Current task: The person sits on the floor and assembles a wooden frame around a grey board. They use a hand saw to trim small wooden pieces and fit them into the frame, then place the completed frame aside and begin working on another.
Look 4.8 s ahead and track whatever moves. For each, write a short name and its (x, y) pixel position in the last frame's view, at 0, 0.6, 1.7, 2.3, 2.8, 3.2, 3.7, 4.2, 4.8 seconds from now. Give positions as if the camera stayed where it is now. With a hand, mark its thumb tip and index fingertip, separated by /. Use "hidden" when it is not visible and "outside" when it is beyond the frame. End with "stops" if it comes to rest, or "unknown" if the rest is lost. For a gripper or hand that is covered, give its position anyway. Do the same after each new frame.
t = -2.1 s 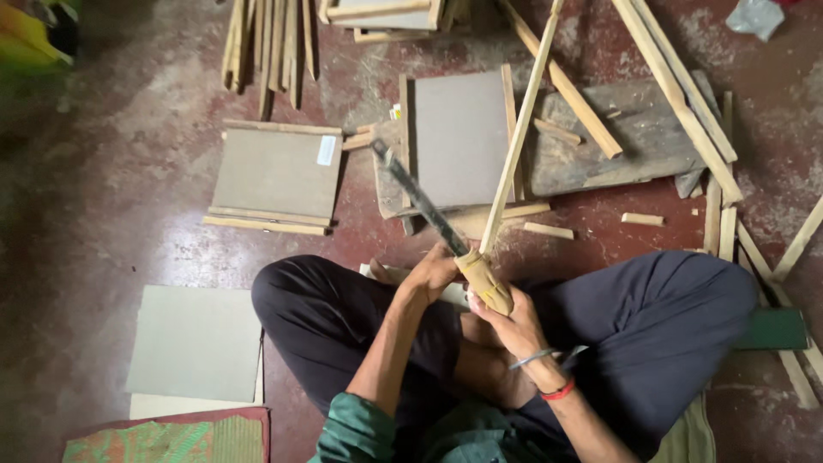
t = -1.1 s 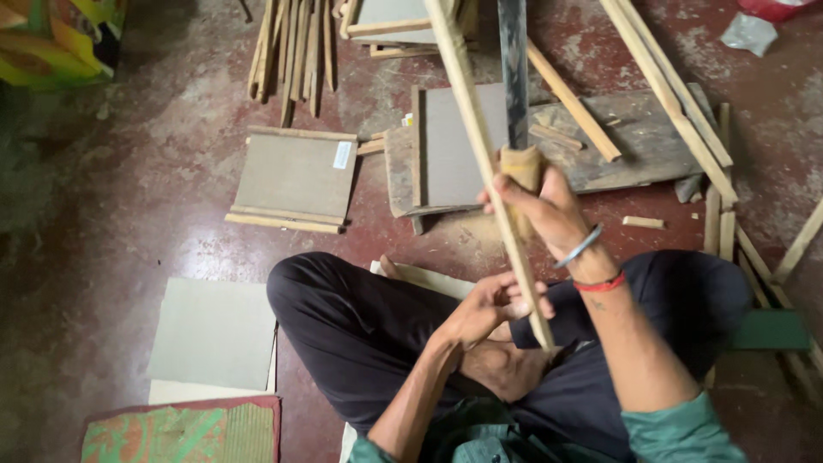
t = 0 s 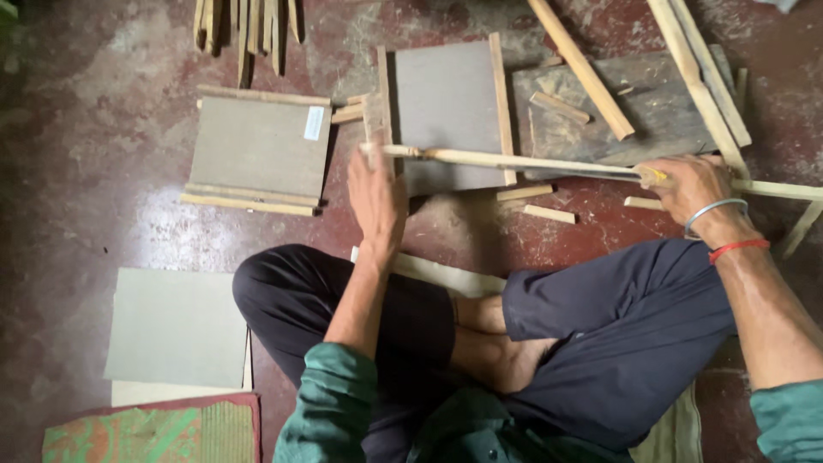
hand saw with wooden handle: (607, 175) (453, 139) hidden (487, 178) (501, 168) (514, 144) (490, 129) (475, 131) (483, 137)
long pale wooden strip: (604, 172) (583, 171) (545, 149) (579, 157) (571, 187) (577, 189) (549, 162) (548, 147) (560, 145)
left hand: (393, 167)/(370, 131) (403, 163)/(409, 152) (423, 167)/(434, 149) (439, 163)/(439, 149) (406, 168)/(401, 134) (406, 162)/(384, 117) (407, 162)/(390, 118) (443, 149)/(422, 141) (446, 157)/(435, 159)
right hand: (651, 183)/(641, 164) (462, 153)/(464, 134) (560, 102)/(561, 83) (542, 169)/(530, 161) (540, 188)/(543, 176) (539, 184)/(542, 173) (527, 164)/(536, 165) (517, 162)/(523, 139) (521, 161)/(534, 144)

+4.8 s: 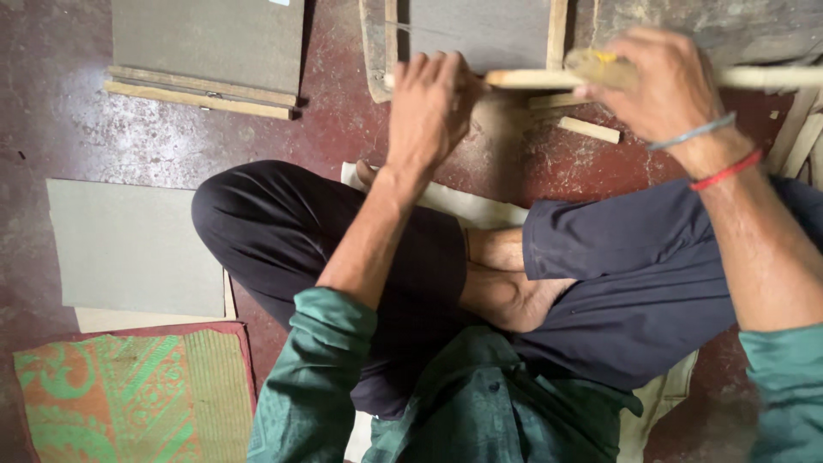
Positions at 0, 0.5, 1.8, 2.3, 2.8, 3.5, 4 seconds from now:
hand saw with wooden handle: (530, 54) (524, 73) (552, 51) stops
long pale wooden strip: (637, 78) (651, 91) (631, 74) stops
left hand: (475, 79)/(460, 80) (457, 94)/(466, 78) (442, 86)/(465, 51) (462, 81)/(470, 57) (453, 87)/(466, 55) (462, 86)/(476, 57) (514, 78)/(508, 64)
right hand: (577, 95)/(599, 70) (583, 106)/(602, 79) (595, 89)/(610, 66) (594, 90)/(613, 67) (597, 93)/(616, 68) (598, 90)/(614, 65) (598, 85)/(616, 59)

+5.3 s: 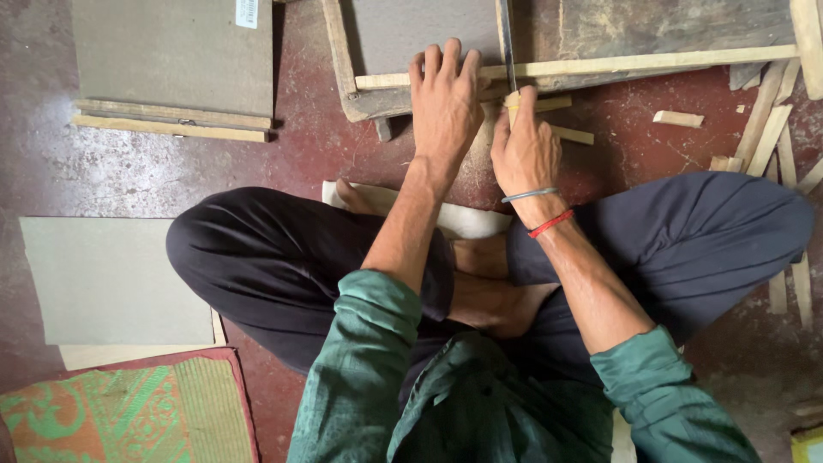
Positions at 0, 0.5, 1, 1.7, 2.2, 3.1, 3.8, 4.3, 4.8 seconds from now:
hand saw with wooden handle: (509, 62) (509, 63) (523, 158) (615, 154) (597, 123) (538, 64) (531, 53) (532, 54) (533, 60)
long pale wooden strip: (604, 64) (612, 61) (639, 68) (639, 84) (624, 53) (644, 37) (647, 41) (638, 37) (640, 44)
left hand: (469, 84)/(469, 61) (476, 82)/(472, 57) (459, 88)/(467, 54) (465, 81)/(480, 55) (464, 57)/(457, 36) (494, 49)/(481, 37) (505, 53)/(491, 34) (508, 58)/(503, 20) (509, 65)/(505, 25)
right hand: (502, 111)/(520, 94) (500, 118)/(522, 88) (518, 209)/(525, 194) (576, 216)/(573, 214) (561, 191)/(561, 185) (527, 119)/(540, 101) (521, 106)/(539, 84) (521, 103)/(540, 82) (520, 111)/(542, 89)

